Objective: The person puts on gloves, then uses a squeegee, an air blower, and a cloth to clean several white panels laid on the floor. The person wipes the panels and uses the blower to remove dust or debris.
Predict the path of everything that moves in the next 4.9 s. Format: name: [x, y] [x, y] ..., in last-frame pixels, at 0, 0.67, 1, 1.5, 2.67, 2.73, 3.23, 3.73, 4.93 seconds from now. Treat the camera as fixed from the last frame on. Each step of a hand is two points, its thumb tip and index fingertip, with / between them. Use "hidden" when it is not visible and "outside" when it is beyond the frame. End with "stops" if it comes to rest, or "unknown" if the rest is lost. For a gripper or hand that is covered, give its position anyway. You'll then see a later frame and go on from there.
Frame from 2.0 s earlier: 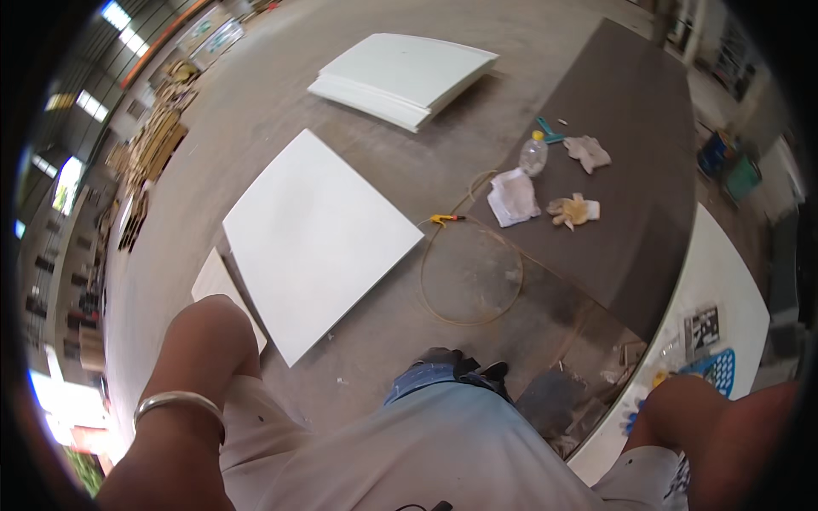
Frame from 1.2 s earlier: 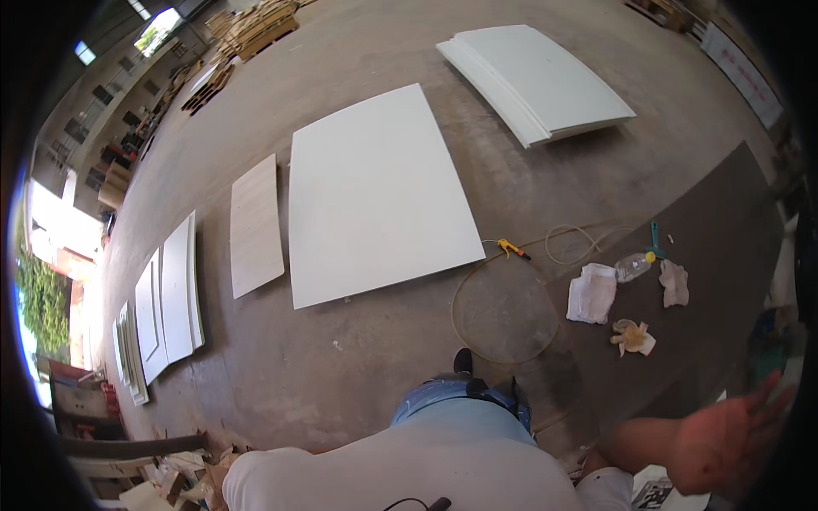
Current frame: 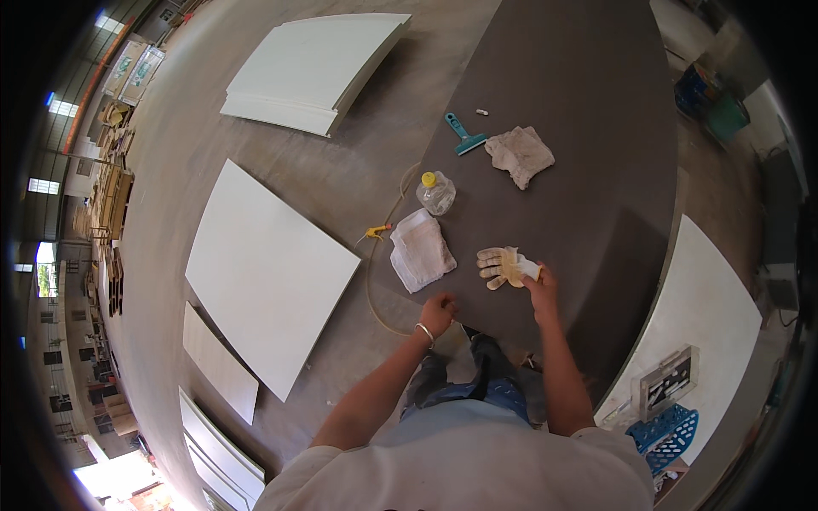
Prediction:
white cloth: [421, 250] [421, 250] [421, 250] [421, 250] [421, 250] [421, 250] [421, 250] [419, 243] [484, 174]
left hand: [454, 302]/[454, 297] [430, 331]/[421, 335] [404, 346]/[396, 351] [399, 338]/[398, 347] [428, 327]/[424, 329] [430, 328]/[426, 330] [442, 343]/[438, 348] [410, 370]/[413, 380] [410, 333]/[413, 339]
right hand: [524, 272]/[527, 264] [445, 349]/[430, 335] [418, 365]/[411, 360] [398, 323]/[376, 311] [382, 265]/[359, 273] [382, 274]/[362, 287] [398, 302]/[398, 305] [430, 281]/[422, 253] [482, 191]/[487, 176]

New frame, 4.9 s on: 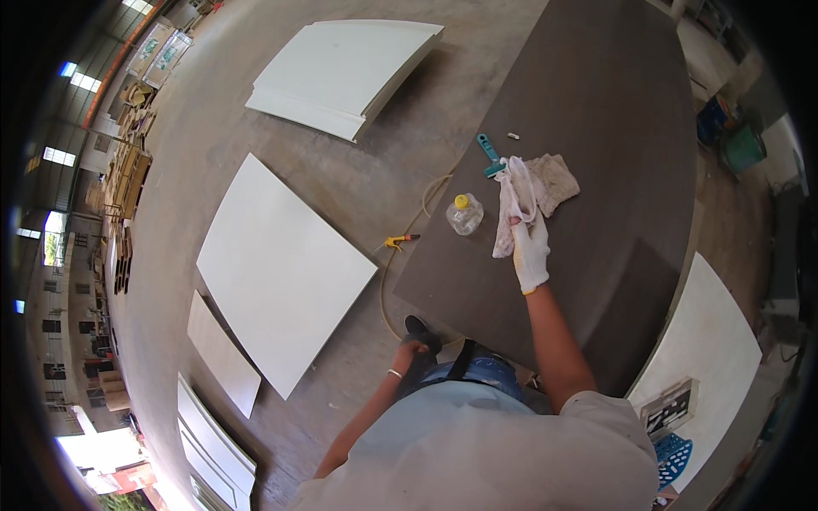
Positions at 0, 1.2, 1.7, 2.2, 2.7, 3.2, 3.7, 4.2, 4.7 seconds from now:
teal squeegee scraper: [492, 158] [505, 168] [531, 143] [388, 211] [376, 258] [549, 175] [563, 170] [382, 231] [390, 247]
white cloth: [515, 202] [503, 242] [506, 240] [510, 253] [532, 221] [528, 211] [542, 223] [578, 245] [597, 240]
beige rag: [553, 181] [553, 181] [553, 181] [553, 181] [553, 181] [549, 176] [546, 198] [590, 226] [595, 218]
clear plastic bottle with yellow cap: [464, 215] [504, 260] [502, 262] [511, 273] [526, 253] [524, 237] [530, 242] [560, 259] [575, 264]
left hand: [425, 346]/[427, 352] [500, 163]/[507, 158] [520, 154]/[517, 149] [410, 234]/[413, 233] [391, 269]/[392, 273] [544, 195]/[547, 195] [556, 194]/[560, 201] [400, 239]/[403, 245] [405, 252]/[409, 256]
right hand: [512, 217]/[517, 202] [508, 285]/[516, 274] [509, 289]/[519, 271] [528, 285]/[538, 269] [551, 234]/[561, 213] [545, 234]/[551, 211] [550, 232]/[585, 203] [573, 242]/[599, 230] [578, 235]/[602, 219]

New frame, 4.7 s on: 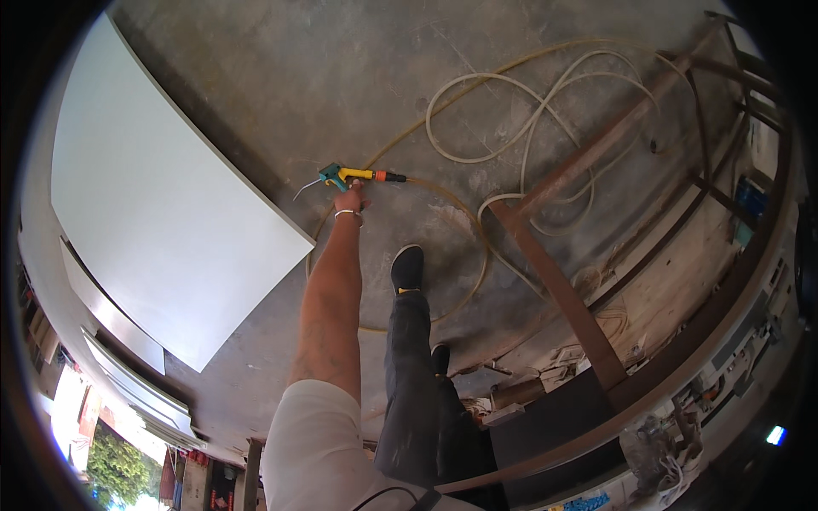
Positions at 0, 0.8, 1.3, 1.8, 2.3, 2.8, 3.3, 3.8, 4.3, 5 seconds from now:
teal squeegee scraper: [334, 176] [312, 388] [251, 482] outside outside outside outside outside [237, 470] [245, 461]
yellow air blow gun with hose: [355, 174] [296, 393] [242, 483] outside outside outside outside [238, 509] [233, 472] [240, 464]
white cloth: [670, 478] [602, 469] outside [239, 509] [201, 479] [204, 476] [209, 484] [208, 483] [202, 484] [203, 476]
beige rag: [686, 441] [625, 448] outside [221, 496] [189, 469] [192, 468] [199, 478] [200, 476] [193, 476] [199, 469]
clear plastic bottle with yellow cap: [643, 450] [579, 460] outside [245, 504] [210, 480] [211, 482] [211, 483] [212, 483] [208, 483] [208, 476]
left hand: [358, 177]/[362, 184] [331, 397]/[331, 393] [254, 481]/[257, 479] outside outside outside outside outside/[238, 509] [236, 470]/[236, 469] [245, 462]/[247, 461]
right hand: [667, 459]/[688, 457] [606, 471]/[635, 471] outside [239, 510]/[222, 510] [196, 478]/[186, 475] [200, 475]/[193, 470] [206, 482]/[200, 479] [205, 482]/[198, 481] [199, 483]/[192, 483] [202, 474]/[196, 473]

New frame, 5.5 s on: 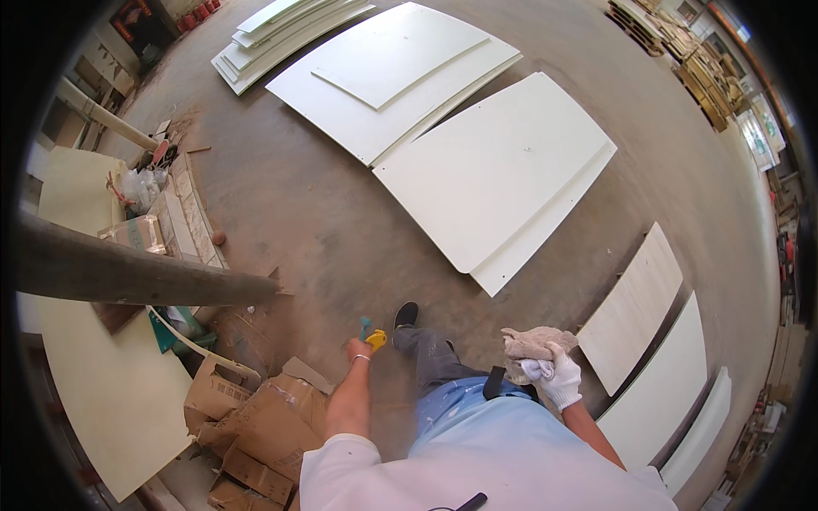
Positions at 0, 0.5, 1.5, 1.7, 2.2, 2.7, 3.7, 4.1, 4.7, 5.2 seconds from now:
teal squeegee scraper: [364, 328] [363, 300] [461, 289] [484, 277] [542, 261] [600, 248] [582, 247] [567, 244] [604, 256] [620, 307]
yellow air blow gun with hose: [377, 340] [368, 302] [375, 307] stops
white cloth: [537, 369] [529, 347] [568, 403] [584, 400] [624, 374] [647, 364] [661, 332] [658, 335] [653, 354] [652, 406]
beige rag: [536, 342] [532, 317] [584, 389] [598, 388] [633, 366] [656, 359] [670, 325] [666, 329] [660, 353] [659, 403]
clear plastic bottle with yellow cap: [518, 370] [502, 337] [561, 395] [580, 397] [620, 368] [640, 355] [658, 324] [657, 348] [655, 380] [652, 404]
left hand: [369, 343]/[363, 343] [363, 312]/[362, 316] [469, 304]/[468, 310] [489, 297]/[491, 299] [542, 282]/[542, 286] [596, 264]/[596, 268] [578, 263]/[578, 266] [563, 261]/[561, 263] [595, 267]/[595, 271] [612, 318]/[610, 321]
right hand: [540, 362]/[551, 343] [539, 347]/[548, 324] [573, 405]/[586, 398] [589, 401]/[600, 396] [627, 380]/[635, 374] [650, 371]/[659, 367] [665, 336]/[673, 332] [661, 339]/[668, 336] [653, 357]/[659, 359] [652, 409]/[657, 408]

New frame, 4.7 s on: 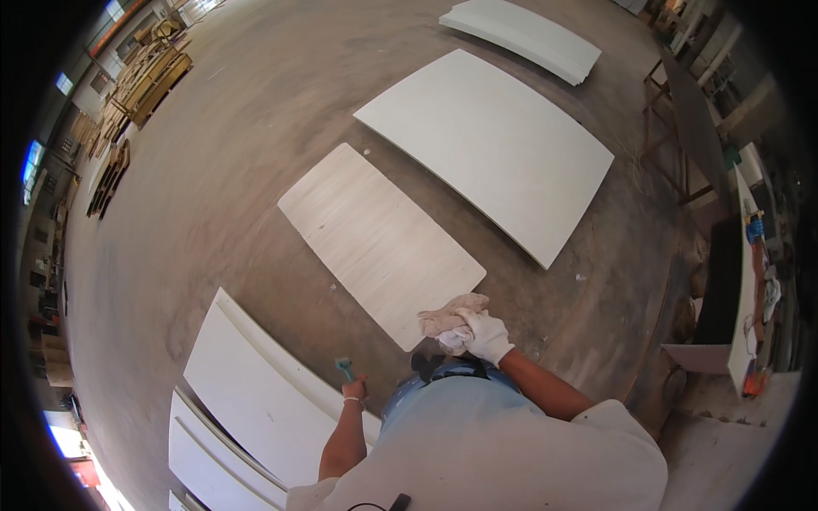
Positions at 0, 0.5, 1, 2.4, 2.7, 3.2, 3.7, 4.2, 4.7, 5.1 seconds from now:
teal squeegee scraper: [345, 367] [397, 328] [417, 291] [406, 238] [366, 204] [412, 221] [401, 224] [409, 217] [484, 162] [519, 169]
white cloth: [454, 337] [526, 282] [566, 239] [375, 96] [339, 95] [346, 93] [342, 96] [322, 104] [333, 147] [389, 184]
beige rag: [451, 314] [520, 258] [562, 221] [359, 96] [322, 99] [331, 100] [327, 99] [308, 112] [327, 162] [385, 202]
clear plastic bottle with yellow cap: [490, 310] [522, 285] [561, 246] [378, 102] [343, 102] [352, 101] [348, 105] [332, 109] [339, 144] [396, 179]
left hand: [362, 378]/[366, 375] [412, 340]/[416, 340] [433, 302]/[434, 305] [418, 228]/[423, 233] [376, 194]/[378, 196] [422, 207]/[427, 211] [410, 213]/[415, 215] [414, 203]/[418, 203] [468, 152]/[468, 152] [504, 161]/[503, 159]
right hand: [458, 336]/[460, 312] [529, 277]/[528, 257] [572, 238]/[569, 219] [378, 90]/[363, 88] [338, 92]/[323, 92] [342, 90]/[328, 91] [339, 92]/[325, 93] [321, 102]/[307, 106] [326, 146]/[319, 162] [380, 183]/[377, 202]

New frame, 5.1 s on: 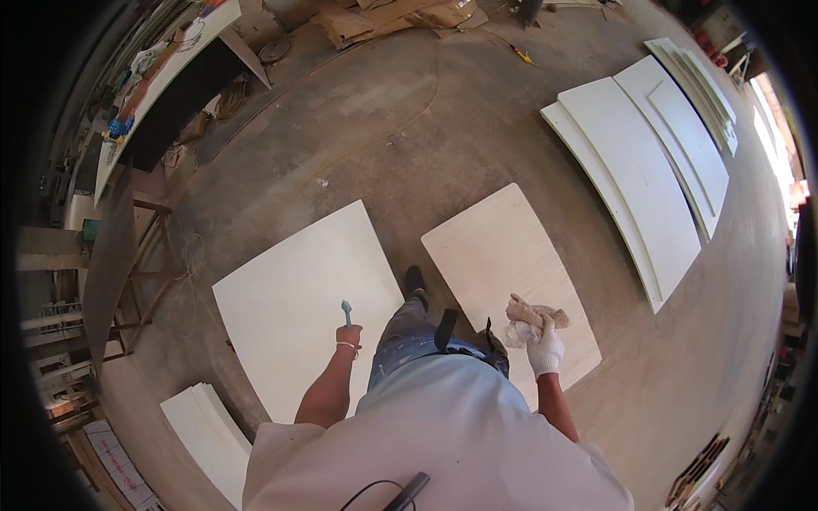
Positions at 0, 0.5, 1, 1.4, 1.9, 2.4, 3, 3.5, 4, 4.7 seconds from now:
teal squeegee scraper: [346, 310] [313, 278] [313, 266] [337, 154] [352, 96] [401, 42] [462, 41] [491, 69] [521, 58] [522, 37]
white cloth: [523, 332] [480, 257] [485, 234] [471, 197] [471, 149] [493, 99] [504, 109] [505, 106] [508, 85] [518, 79]
beige rag: [534, 313] [487, 233] [492, 212] [487, 185] [490, 149] [512, 104] [518, 112] [516, 108] [519, 86] [529, 81]
clear plastic bottle with yellow cap: [513, 336] [472, 259] [477, 234] hidden hidden hidden hidden hidden hidden hidden
left hand: [360, 326]/[359, 329] [329, 291]/[331, 293] [329, 283]/[327, 285] [339, 174]/[341, 178] [353, 111]/[356, 115] [396, 56]/[396, 60] [460, 51]/[460, 56] [492, 76]/[492, 79] [526, 67]/[526, 70] [527, 48]/[527, 51]
right hand: [533, 335]/[542, 316] [489, 256]/[497, 235] [489, 234]/[501, 215] [481, 200]/[488, 195] [477, 154]/[488, 154] [495, 105]/[511, 108] [509, 113]/[515, 112] [509, 110]/[514, 110] [511, 87]/[515, 87] [520, 84]/[527, 83]

